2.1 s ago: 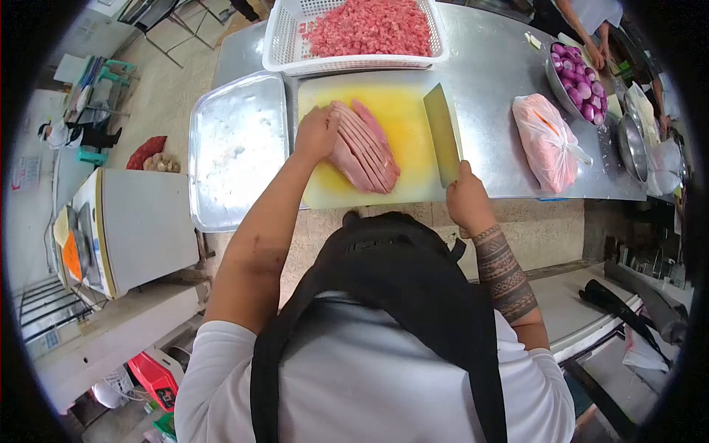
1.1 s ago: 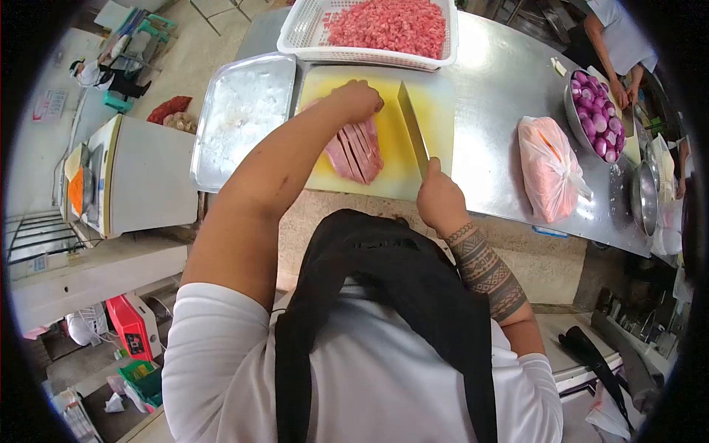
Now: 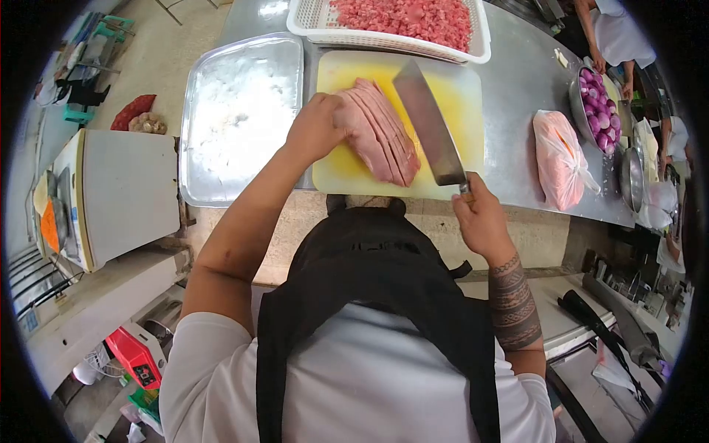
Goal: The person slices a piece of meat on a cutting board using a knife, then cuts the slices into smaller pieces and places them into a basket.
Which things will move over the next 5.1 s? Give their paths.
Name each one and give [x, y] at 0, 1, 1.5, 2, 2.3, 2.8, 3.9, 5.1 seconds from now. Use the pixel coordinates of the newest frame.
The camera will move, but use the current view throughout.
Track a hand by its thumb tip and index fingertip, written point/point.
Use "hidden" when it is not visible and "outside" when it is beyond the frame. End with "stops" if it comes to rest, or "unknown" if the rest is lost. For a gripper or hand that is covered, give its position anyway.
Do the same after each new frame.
steel cleaver: [430, 124] [368, 106] [344, 86] [349, 93] [382, 145] [387, 123] [337, 82] [374, 153]
slab of raw pork: [377, 131] [371, 135] [367, 121] [368, 117] [375, 127] [373, 138] [369, 116] [381, 132]
right hand: [457, 197]/[461, 181] [406, 168]/[413, 157] [368, 146]/[383, 132] [379, 155]/[385, 139] [409, 218]/[416, 204] [421, 200]/[429, 189] [354, 132]/[377, 128] [397, 220]/[404, 209]

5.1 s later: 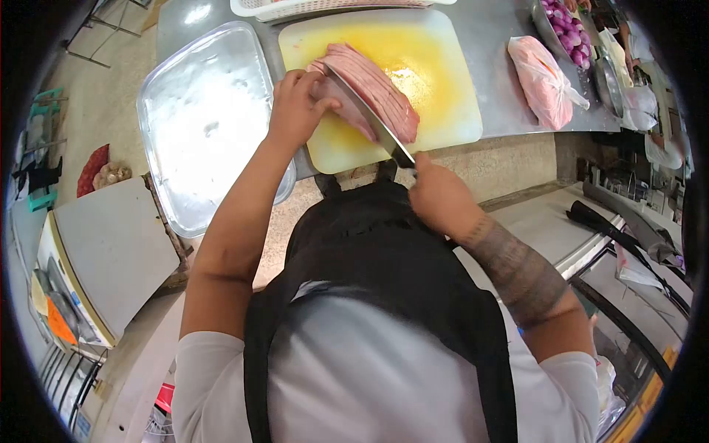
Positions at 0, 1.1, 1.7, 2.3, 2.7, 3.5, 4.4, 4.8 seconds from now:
steel cleaver: [371, 117] [312, 59] [333, 83] [362, 101] [339, 81] [321, 80] [333, 89] [295, 59]
slab of raw pork: [370, 94] [354, 79] [363, 89] [369, 89] [363, 87] [366, 86] [365, 84] [361, 77]
left hand: [336, 104]/[320, 77] [335, 104]/[320, 76] [338, 105]/[320, 78] [329, 102]/[317, 76] [331, 104]/[318, 78] [329, 102]/[311, 81] [315, 96]/[307, 83] [315, 95]/[305, 82]
right hand: [417, 181]/[420, 167] [355, 111]/[366, 100] [384, 146]/[386, 130] [419, 175]/[423, 155] [393, 143]/[397, 128] [369, 141]/[374, 127] [392, 151]/[397, 138] [346, 107]/[349, 100]

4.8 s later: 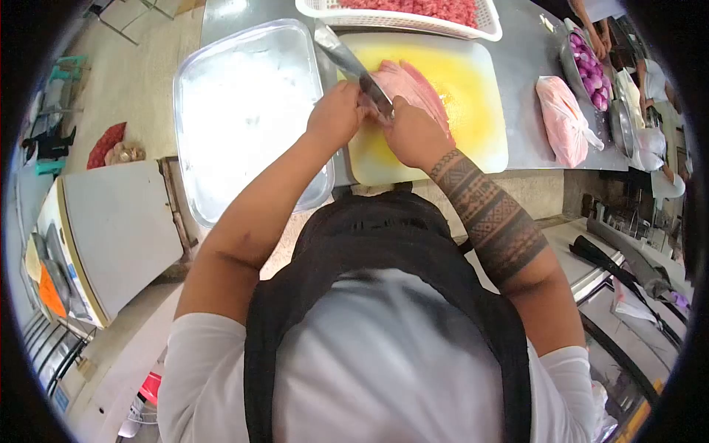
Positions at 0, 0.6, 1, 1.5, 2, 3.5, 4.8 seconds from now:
steel cleaver: [353, 69] [393, 74] [496, 128] [481, 96] [481, 100] [491, 112] [504, 110]
slab of raw pork: [410, 97] [414, 101] [416, 114] [417, 113] [418, 112] [418, 112] [452, 103]
bundle of fatty pork slices: hidden hidden [396, 122] [400, 121] [408, 173] [379, 45] [379, 60]
left hand: [365, 107]/[357, 93] [361, 120]/[358, 91] [368, 122]/[387, 80] [370, 121]/[386, 83] [384, 196]/[374, 161] [382, 71]/[369, 43] [436, 102]/[463, 90]
right hand: [395, 124]/[398, 117] [424, 147]/[431, 134] [485, 187]/[490, 182] [489, 158]/[494, 154] [496, 160]/[497, 153] [482, 167]/[492, 164] [507, 167]/[515, 162]

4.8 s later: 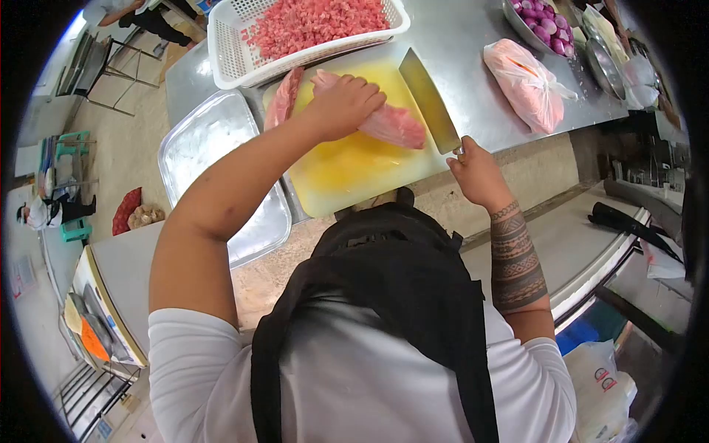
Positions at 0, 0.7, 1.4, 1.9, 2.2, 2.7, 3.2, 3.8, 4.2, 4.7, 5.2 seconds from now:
steel cleaver: [430, 102] [385, 108] [383, 119] [396, 121] [399, 123] [394, 117] [394, 107] [393, 105] [388, 122] [352, 106] [352, 109]
slab of raw pork: [377, 115] [359, 127] [369, 133] [373, 131] [371, 134] [374, 137] [376, 136] [373, 133] [373, 135] [366, 132] [371, 129]
left hand: [359, 122]/[379, 99] [322, 126]/[305, 120] [349, 115]/[320, 113] [368, 127]/[344, 103] [351, 131]/[365, 110] [356, 130]/[368, 119] [359, 132]/[376, 122] [365, 123]/[346, 102] [358, 124]/[344, 105] stops
right hand: [451, 161]/[462, 152] [439, 153]/[428, 131] [438, 166]/[427, 146] [451, 172]/[447, 155] [453, 178]/[448, 158] [440, 176]/[440, 158] [433, 166]/[437, 150] [444, 162]/[445, 146] [453, 185]/[452, 170] [417, 162]/[413, 148] [410, 156]/[406, 149]

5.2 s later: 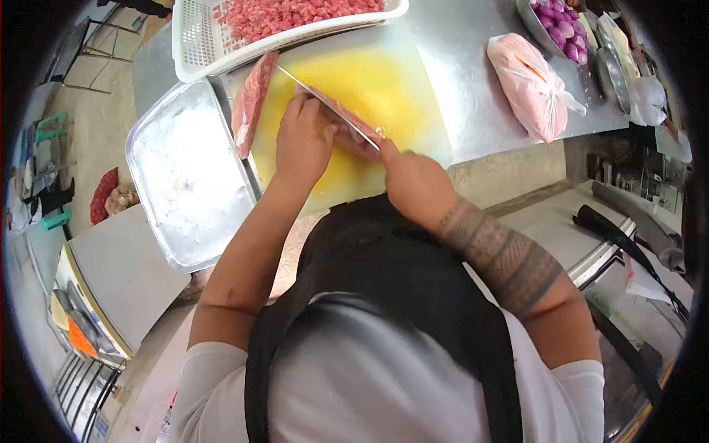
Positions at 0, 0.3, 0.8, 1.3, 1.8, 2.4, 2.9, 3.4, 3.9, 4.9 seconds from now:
steel cleaver: [329, 107] [353, 131] [363, 106] [383, 139] [358, 99] [348, 119] [332, 125] [304, 98] [325, 117] [410, 116]
slab of raw pork: [350, 128] [356, 129] [357, 133] [370, 127] [360, 130] [363, 122] [360, 121] [356, 110] [360, 117] [360, 119]
left hand: [332, 126]/[320, 100] [336, 126]/[319, 101] [340, 127]/[322, 104] [341, 127]/[326, 100] [340, 126]/[319, 99] [333, 125]/[314, 98] [329, 126]/[315, 102] [328, 128]/[314, 105] [329, 127]/[314, 108] [332, 109]/[301, 110]
right hand: [393, 166]/[389, 156] [415, 194]/[412, 182] [419, 159]/[420, 143] [451, 204]/[450, 191] [415, 164]/[416, 147] [415, 194]/[416, 180] [405, 193]/[402, 186] [369, 158]/[364, 146] [391, 180]/[387, 171] [455, 187]/[462, 175]

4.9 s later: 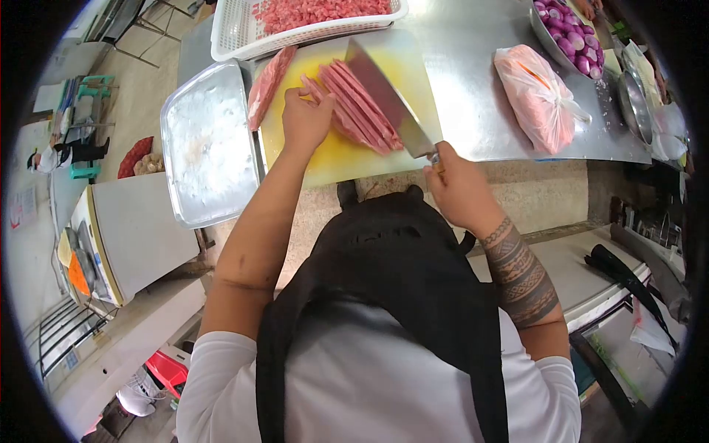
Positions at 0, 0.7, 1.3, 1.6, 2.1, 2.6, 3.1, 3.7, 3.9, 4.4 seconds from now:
steel cleaver: [389, 100] [341, 97] [341, 102] [340, 108] [305, 82] [330, 104] [336, 104] [314, 99] [310, 85] [348, 98]
slab of raw pork: [357, 109] [348, 106] [354, 104] [355, 103] [350, 95] [354, 103] [355, 104] [352, 102] [352, 98] [347, 103]
left hand: [331, 97]/[306, 95] [314, 106]/[301, 100] stops
right hand: [430, 171]/[440, 161] [378, 148]/[385, 139] [386, 170]/[392, 148] [389, 179]/[392, 148] [347, 133]/[349, 129] [377, 164]/[378, 157] [384, 176]/[390, 160] [358, 157]/[361, 144] [356, 145]/[357, 131] [389, 178]/[396, 162]

